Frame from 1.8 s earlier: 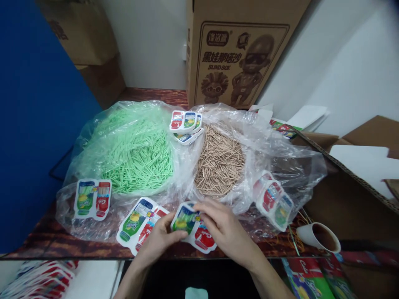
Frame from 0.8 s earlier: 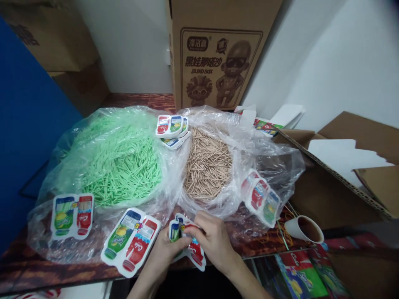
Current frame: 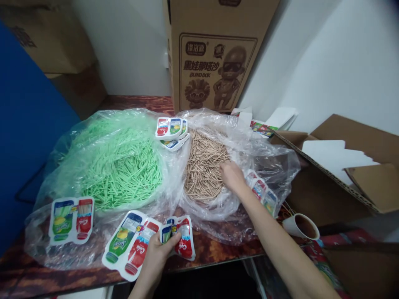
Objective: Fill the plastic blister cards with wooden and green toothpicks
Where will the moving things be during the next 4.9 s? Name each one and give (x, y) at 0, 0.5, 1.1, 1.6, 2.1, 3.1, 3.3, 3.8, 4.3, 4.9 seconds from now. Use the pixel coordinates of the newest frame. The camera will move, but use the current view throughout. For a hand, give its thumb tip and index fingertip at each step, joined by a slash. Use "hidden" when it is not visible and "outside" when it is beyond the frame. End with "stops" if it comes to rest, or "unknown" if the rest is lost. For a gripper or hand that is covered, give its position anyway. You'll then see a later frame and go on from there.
green and red soda-print pouch: (177, 236) (172, 240) (176, 238) (177, 239) (162, 234) (156, 238) (156, 239) (156, 238) (154, 238) (153, 241)
bunch of wooden toothpicks: hidden hidden (212, 168) (210, 166) (195, 215) (190, 225) (197, 206) (212, 164) (201, 204) (191, 233)
left hand: (181, 234)/(180, 236) (177, 237)/(177, 236) (183, 236)/(182, 236) (182, 237)/(182, 238) (167, 230)/(165, 226) (160, 233)/(158, 229) stops
right hand: (221, 172)/(218, 173) (214, 176)/(214, 175) (208, 170)/(208, 172) (207, 171)/(206, 169) (191, 221)/(190, 222) (186, 229)/(182, 229) (192, 204)/(189, 204) (206, 165)/(208, 169) (195, 205)/(191, 208) (187, 234)/(181, 237)

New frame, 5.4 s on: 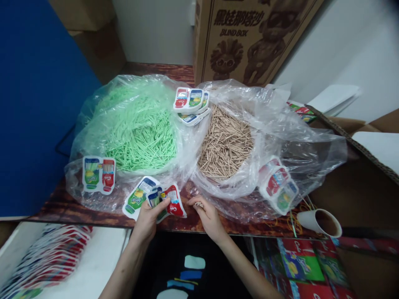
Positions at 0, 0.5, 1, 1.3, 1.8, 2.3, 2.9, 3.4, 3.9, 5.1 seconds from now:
green and red soda-print pouch: (166, 203) (166, 198) (168, 208) (168, 207) (170, 206) (174, 205) (182, 207) (157, 201) (160, 202) (189, 212)
bunch of wooden toothpicks: (199, 205) (200, 205) (199, 205) (200, 205) (214, 183) (222, 175) (226, 160) (199, 200) (200, 199) (212, 188)
left hand: (172, 199)/(169, 196) (171, 196)/(169, 192) (174, 208)/(173, 202) (173, 208)/(173, 203) (176, 206)/(175, 203) (181, 205)/(180, 204) (190, 207)/(188, 207) (164, 198)/(160, 192) (166, 200)/(164, 193) (192, 214)/(190, 213)
right hand: (195, 204)/(189, 206) (195, 204)/(189, 206) (194, 205)/(189, 207) (194, 204)/(189, 206) (209, 183)/(203, 186) (217, 174)/(212, 175) (224, 159)/(222, 159) (194, 198)/(188, 200) (195, 198)/(189, 201) (212, 183)/(209, 182)

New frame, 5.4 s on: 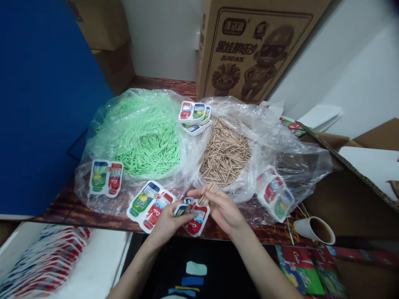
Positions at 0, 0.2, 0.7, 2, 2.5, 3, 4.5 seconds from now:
green and red soda-print pouch: (191, 215) (190, 211) (188, 205) (102, 184) stops
bunch of wooden toothpicks: (208, 194) (202, 197) (195, 200) hidden hidden hidden hidden
bunch of green toothpicks: hidden hidden hidden hidden hidden (159, 144) (189, 197)
left hand: (195, 216)/(193, 212) (193, 213)/(193, 208) (188, 205)/(188, 208) (107, 184)/(96, 175) (142, 195)/(143, 189) (141, 195)/(143, 189) (149, 185)/(151, 184)
right hand: (205, 192)/(203, 194) (201, 200)/(197, 190) (201, 203)/(195, 201) (169, 166)/(164, 171) (152, 149)/(159, 149) (157, 150)/(155, 152) (185, 197)/(182, 200)

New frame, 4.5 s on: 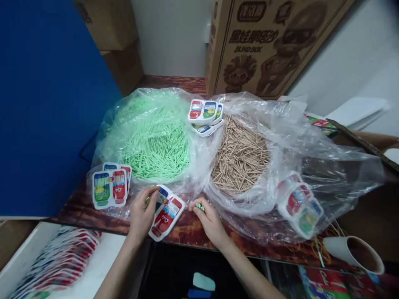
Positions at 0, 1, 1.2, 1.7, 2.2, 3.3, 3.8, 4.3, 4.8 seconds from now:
green and red soda-print pouch: (162, 212) (160, 209) (159, 210) (158, 212) (156, 210) (198, 229) (198, 224) (200, 221) (200, 221)
bunch of green toothpicks: (200, 207) (202, 213) (203, 213) (203, 213) (192, 201) (197, 185) (191, 201) (191, 205) hidden
left hand: (157, 192)/(160, 190) (156, 194)/(150, 192) (153, 194)/(150, 195) (149, 198)/(147, 192) (147, 199)/(149, 195) (187, 205)/(185, 205) (184, 203)/(185, 201) (186, 205)/(185, 202) (199, 223)/(197, 228)
right hand: (195, 207)/(192, 210) (197, 212)/(189, 213) (197, 212)/(189, 212) (198, 211)/(190, 212) (189, 201)/(182, 198) (196, 173)/(198, 174) (198, 203)/(192, 188) (200, 210)/(193, 206) (210, 212)/(206, 211)

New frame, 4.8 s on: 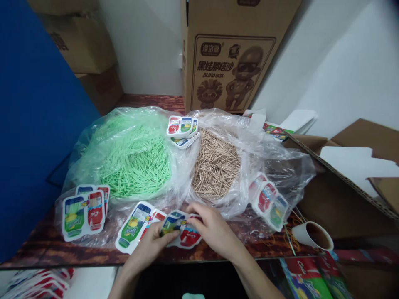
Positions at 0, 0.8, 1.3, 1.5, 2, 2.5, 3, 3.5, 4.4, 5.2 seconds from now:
green and red soda-print pouch: (182, 230) (182, 232) (185, 235) (185, 235) (179, 233) (176, 237) (173, 237) (174, 237) (174, 238) (187, 221)
bunch of wooden toothpicks: hidden hidden hidden hidden hidden hidden hidden (224, 164) (216, 174) (201, 204)
left hand: (180, 233)/(178, 238) (186, 229)/(182, 230) (190, 233)/(185, 232) (191, 228)/(188, 231) (183, 227)/(182, 229) (180, 231)/(179, 232) (178, 229)/(177, 232) unknown
right hand: (189, 219)/(184, 219) (183, 217)/(191, 227) (187, 214)/(194, 226) (185, 216)/(194, 228) (229, 197)/(227, 201) (224, 188)/(227, 184) (224, 185)/(222, 185) (218, 166)/(220, 167) (214, 178)/(212, 176) (181, 228)/(184, 234)

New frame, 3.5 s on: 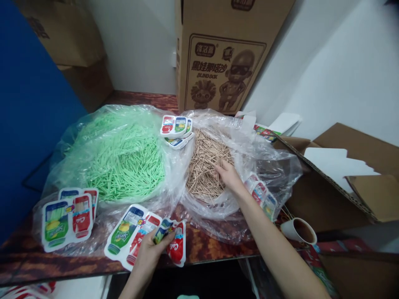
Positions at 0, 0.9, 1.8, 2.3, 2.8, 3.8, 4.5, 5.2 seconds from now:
green and red soda-print pouch: (169, 241) (170, 242) (183, 223) (145, 227) (144, 230) (149, 229) (150, 230) (156, 232)
bunch of wooden toothpicks: (219, 164) (211, 175) (196, 205) (187, 225) stops
right hand: (213, 167)/(215, 168) (210, 179)/(207, 177) (177, 231)/(179, 237) (183, 228)/(179, 229) stops

